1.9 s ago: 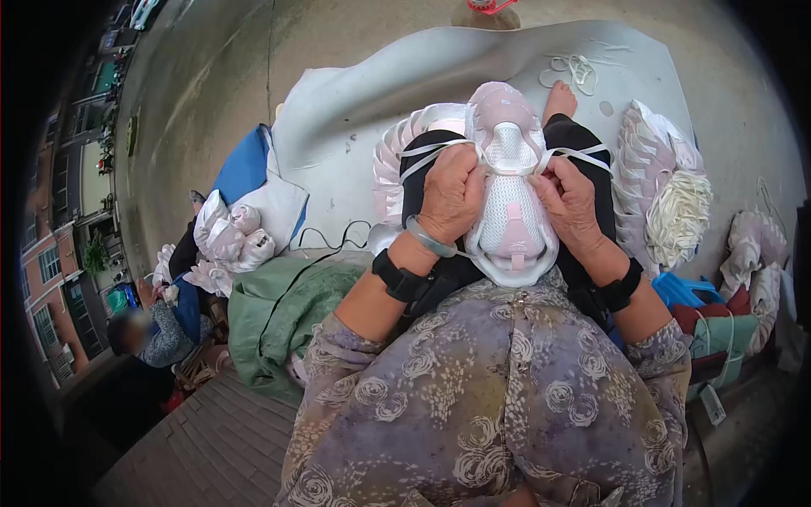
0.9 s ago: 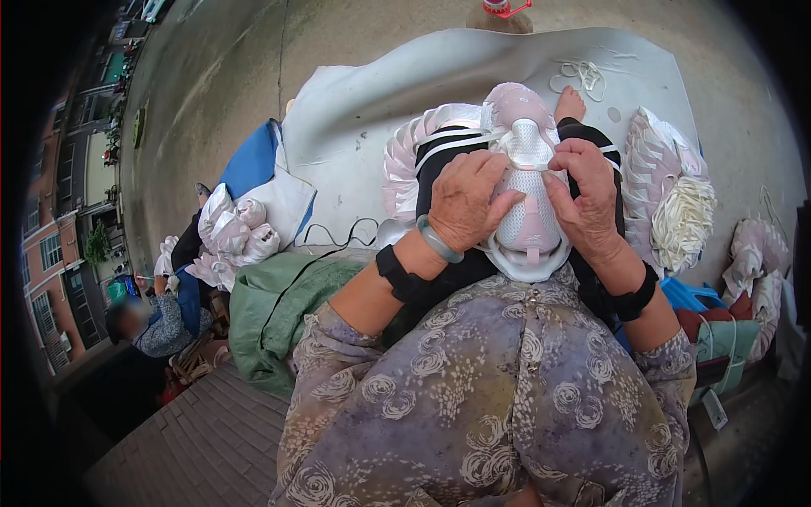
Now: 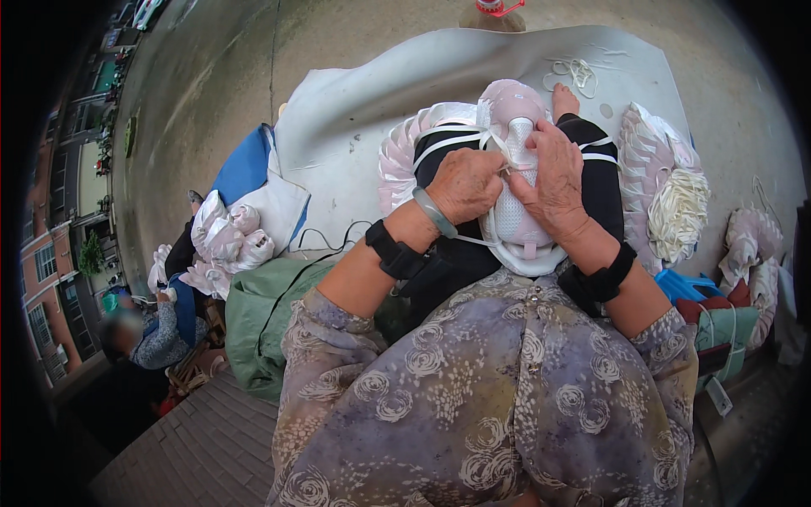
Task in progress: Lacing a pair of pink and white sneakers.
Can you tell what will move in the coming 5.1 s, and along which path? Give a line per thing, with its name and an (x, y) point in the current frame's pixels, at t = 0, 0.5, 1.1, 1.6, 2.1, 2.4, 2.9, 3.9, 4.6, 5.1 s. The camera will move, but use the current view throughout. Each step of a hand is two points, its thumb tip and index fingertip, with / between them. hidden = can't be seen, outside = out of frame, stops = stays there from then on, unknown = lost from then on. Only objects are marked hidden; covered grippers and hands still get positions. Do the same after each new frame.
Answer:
pink and white sneaker: (521, 174) (513, 215) (522, 176) (517, 172) (517, 173) (517, 173) (517, 173) (536, 179) (543, 187) (535, 173)
white shoelace: (507, 162) (489, 146) (518, 164) (518, 163) (519, 162) (517, 162) (517, 164) (547, 189) (553, 177) (524, 171)
left hand: (492, 177)/(500, 171) (490, 171)/(496, 169) (497, 180)/(490, 184) (491, 138)/(470, 122) (480, 160)/(478, 156) (476, 151)/(476, 146) (474, 147)/(476, 146) (530, 176)/(535, 167) (544, 176)/(538, 168) (307, 219)/(303, 218)
right hand: (515, 177)/(529, 142) (503, 168)/(506, 152) (671, 285)/(675, 288) (597, 215)/(601, 194) (561, 209)/(561, 188) (560, 212)/(563, 206) (622, 268)/(624, 258) (548, 201)/(556, 154) (566, 191)/(548, 162) (555, 202)/(559, 165)

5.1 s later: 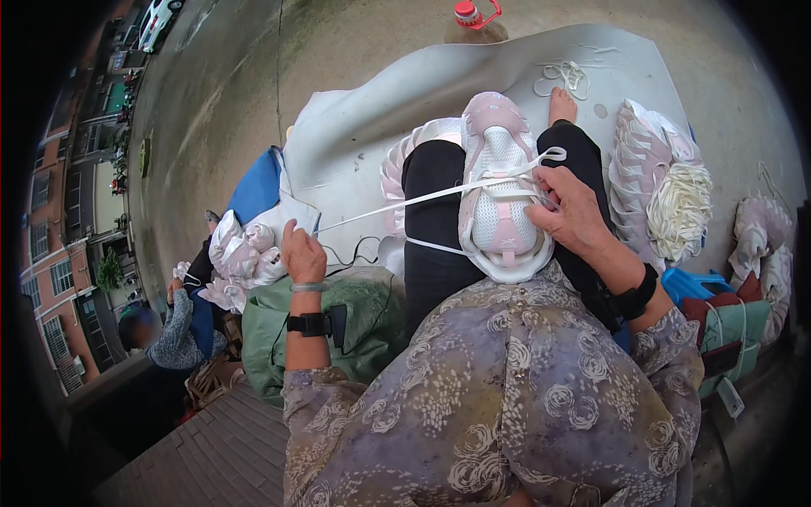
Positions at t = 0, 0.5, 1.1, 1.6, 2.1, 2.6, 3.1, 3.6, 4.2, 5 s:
white shoelace: (506, 181) (503, 180) (503, 183) (500, 183) (503, 180) (519, 169) (520, 162) (508, 176) (519, 163) (496, 181)
left hand: (311, 237)/(307, 237) (440, 200)/(434, 187) (456, 223)/(446, 222) (142, 420)/(149, 428) (106, 473)/(105, 476) (512, 182)/(524, 188) (519, 183)/(533, 179) (455, 131)/(465, 124) (435, 71)/(546, 50) (477, 275)/(491, 242)
right hand: (534, 209)/(538, 172) (540, 167)/(545, 165) (553, 212)/(551, 202) (559, 93)/(561, 86) (556, 94)/(557, 91) (534, 178)/(526, 173) (526, 173)/(521, 168) (635, 70)/(616, 59) (554, 89)/(555, 83) (557, 93)/(558, 87)

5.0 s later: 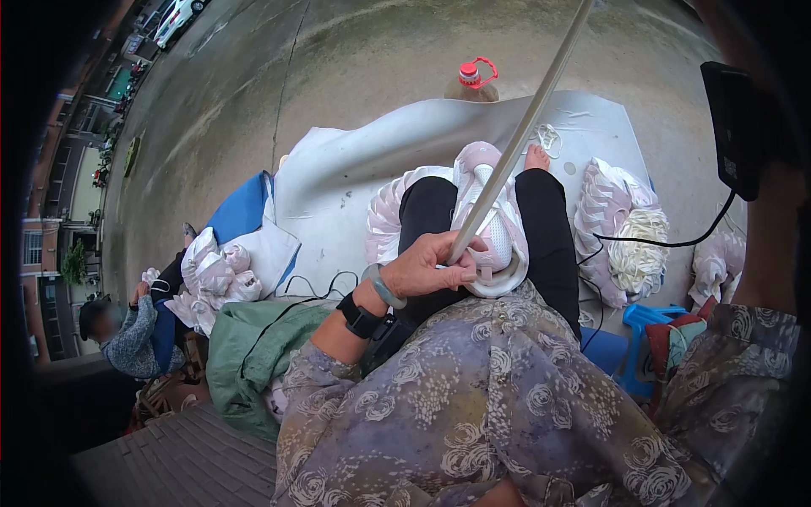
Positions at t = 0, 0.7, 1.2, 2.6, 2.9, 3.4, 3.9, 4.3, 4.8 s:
pink and white sneaker: (489, 218) (492, 195) (490, 223) (494, 213) (492, 217) (492, 217) (486, 208) stops
white shoelace: (475, 222) (557, 206) (511, 178) (505, 189) (536, 170) (494, 192) (487, 191) stops
left hand: (470, 276)/(481, 253) (536, 238)/(536, 213) (525, 209)/(533, 186) (478, 187)/(477, 182) (540, 188)/(551, 182) (538, 276)/(524, 278) (544, 276)/(527, 277) (556, 276)/(539, 274) (546, 282)/(525, 277)
right hand: (533, 152)/(534, 147) (533, 151)/(535, 147) (571, 118)/(569, 114) (675, 87)/(670, 98) (694, 56)/(687, 70) (515, 185)/(524, 176) (507, 194)/(511, 188) (486, 173)/(499, 170) (489, 181)/(500, 180)

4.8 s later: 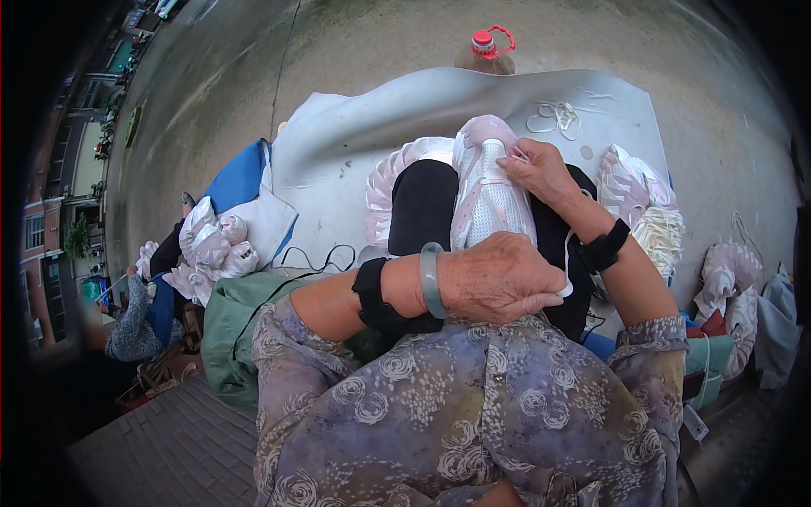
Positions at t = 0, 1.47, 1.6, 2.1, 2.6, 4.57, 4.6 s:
left hand: (551, 304)/(528, 293) (549, 337)/(545, 328) (526, 326)/(528, 312) (349, 212)/(357, 199) (435, 208)/(450, 178) (449, 172)/(455, 173) (448, 176)/(454, 173)
right hand: (498, 167)/(511, 166) (520, 202)/(511, 189) (581, 163)/(558, 146) (650, 250)/(641, 241) (552, 231)/(542, 205) (534, 180)/(531, 179) (535, 181)/(533, 181)

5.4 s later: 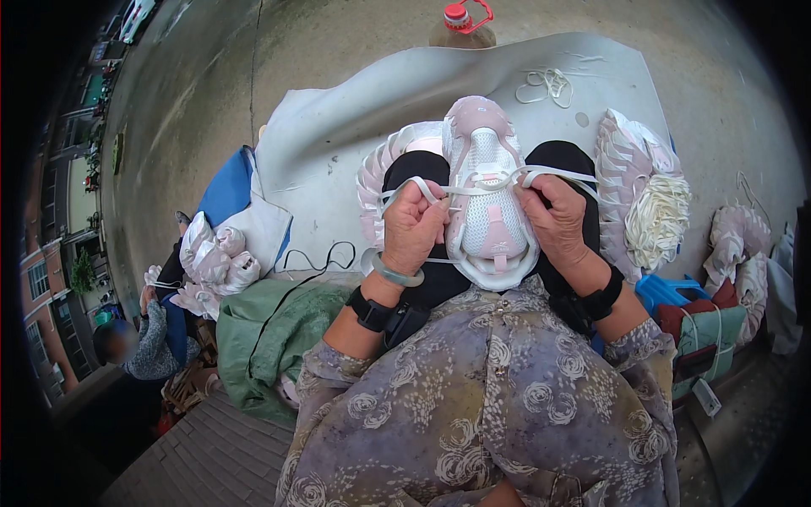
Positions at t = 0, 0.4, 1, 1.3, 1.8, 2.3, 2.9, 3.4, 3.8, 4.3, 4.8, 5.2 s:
pink and white sneaker: (489, 193) (489, 193) (483, 189) (483, 189) (483, 191) (483, 192) (478, 180) (487, 195) (486, 195) (484, 195) (484, 195) (495, 191)
white shoelace: (489, 186) (486, 187) (476, 181) (477, 180) (479, 176) (477, 180) (461, 191) (489, 186) (484, 189) (482, 190) (483, 190) (508, 193)
left hand: (445, 202)/(443, 198) (447, 193)/(446, 186) (453, 184)/(447, 175) (455, 185)/(448, 176) (461, 175)/(457, 169) (479, 222)/(465, 177) (453, 206)/(463, 189) (460, 212)/(461, 197) (448, 190)/(437, 173) (442, 181)/(446, 196) (458, 170)/(464, 189) (492, 220)/(496, 210)
right hand: (522, 185)/(526, 178) (520, 196)/(530, 188) (490, 221)/(486, 190) (490, 221)/(486, 190) (488, 219)/(486, 187) (494, 210)/(485, 191) (473, 200)/(474, 196) (672, 254)/(673, 258) (612, 234)/(615, 218) (532, 222)/(532, 203) (608, 240)/(613, 242) (499, 233)/(514, 178)

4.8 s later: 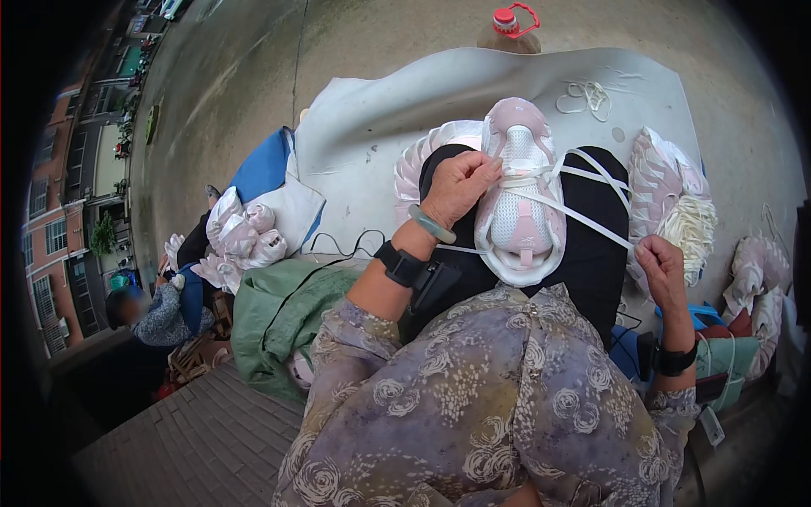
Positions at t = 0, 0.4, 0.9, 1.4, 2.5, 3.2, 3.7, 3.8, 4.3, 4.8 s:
white shoelace: (521, 185) (545, 189) (544, 182) (525, 189) (526, 172) (523, 190) stops
left hand: (499, 162)/(503, 182) (528, 213)/(532, 204) (534, 206)/(535, 187) (444, 219)/(440, 217) (515, 223)/(515, 188) (419, 214)/(415, 220) (427, 219)/(423, 222) (416, 227)/(414, 222) (262, 204)/(260, 200) (472, 206)/(474, 226)
right hand: (636, 248)/(640, 250) (534, 227)/(552, 175) (556, 211)/(553, 187) (550, 224)/(571, 178) (542, 173)/(544, 165) (556, 206)/(563, 198) (601, 217)/(605, 212) (621, 229)/(623, 223) (750, 266)/(752, 260) (577, 209)/(570, 212)

